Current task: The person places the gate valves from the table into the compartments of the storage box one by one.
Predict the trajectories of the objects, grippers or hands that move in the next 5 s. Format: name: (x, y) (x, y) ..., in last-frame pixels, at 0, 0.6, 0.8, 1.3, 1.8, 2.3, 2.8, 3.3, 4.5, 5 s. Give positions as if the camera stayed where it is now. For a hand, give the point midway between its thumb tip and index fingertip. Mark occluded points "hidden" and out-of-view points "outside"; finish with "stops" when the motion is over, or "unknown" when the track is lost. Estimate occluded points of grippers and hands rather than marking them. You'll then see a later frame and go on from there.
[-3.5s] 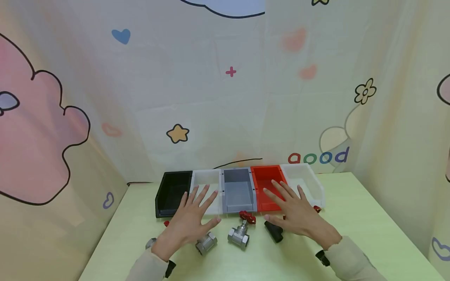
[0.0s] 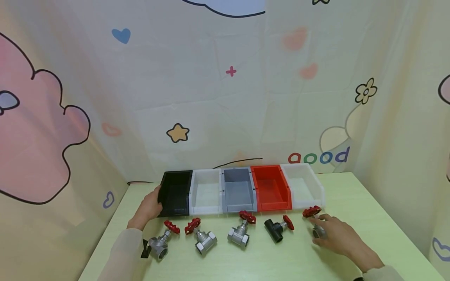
silver gate valve with red handwheel: (317, 224) (316, 225) (315, 225) (315, 224) (316, 226) (317, 224) (318, 220) (318, 211) (313, 192) (310, 186)
right hand: (307, 226) (311, 229) (312, 231) (312, 230) (312, 231) (312, 231) (313, 223) (313, 216) (309, 198) (306, 193)

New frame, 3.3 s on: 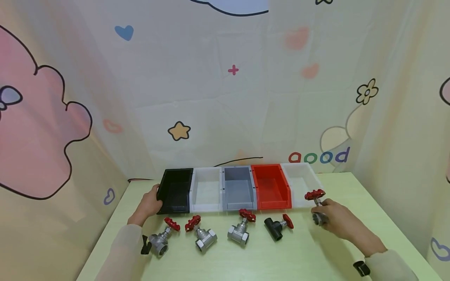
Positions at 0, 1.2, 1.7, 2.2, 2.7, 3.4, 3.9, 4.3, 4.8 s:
silver gate valve with red handwheel: (319, 208) (315, 190) (313, 185) (309, 181) (305, 179) (301, 180) (299, 181) (298, 184) (298, 186)
right hand: (313, 215) (309, 198) (306, 193) (303, 188) (299, 185) (296, 186) stops

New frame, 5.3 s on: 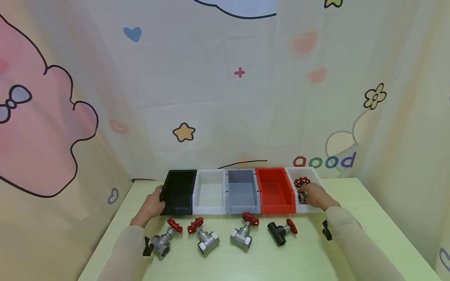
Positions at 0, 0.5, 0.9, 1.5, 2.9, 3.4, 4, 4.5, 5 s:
right hand: (298, 193) (298, 191) (298, 188) (298, 185) (289, 200) (286, 208) (281, 216) (276, 222) (273, 223)

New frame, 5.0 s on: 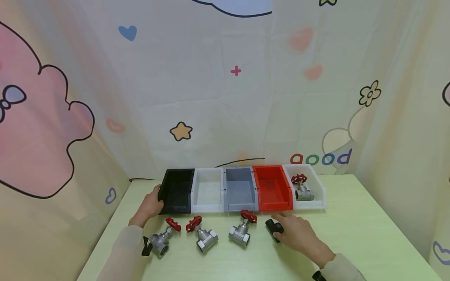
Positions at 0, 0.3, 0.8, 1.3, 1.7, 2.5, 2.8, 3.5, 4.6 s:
black gate valve with red handwheel: (278, 228) (278, 228) (275, 227) (275, 226) (275, 226) (278, 224) (278, 223) (280, 219) (280, 205)
right hand: (271, 220) (270, 223) (269, 222) (269, 222) (271, 223) (274, 222) (275, 221) (274, 217) (277, 204)

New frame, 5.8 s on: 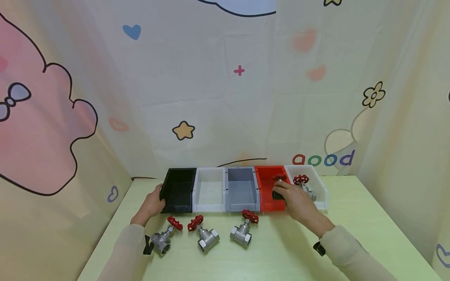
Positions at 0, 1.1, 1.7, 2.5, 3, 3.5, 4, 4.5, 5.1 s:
black gate valve with red handwheel: (279, 190) (273, 183) (272, 187) (271, 191) stops
right hand: (276, 191) (272, 185) (270, 188) (269, 190) (269, 192) (268, 192) (269, 193) (268, 190) (266, 186)

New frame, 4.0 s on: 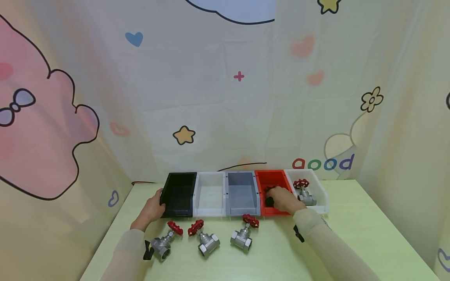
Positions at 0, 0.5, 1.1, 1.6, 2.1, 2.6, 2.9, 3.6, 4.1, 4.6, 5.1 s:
right hand: (269, 197) (268, 194) (266, 190) (264, 190) (263, 189) (262, 190) (259, 195) (249, 209) (244, 220) (240, 230) (239, 233)

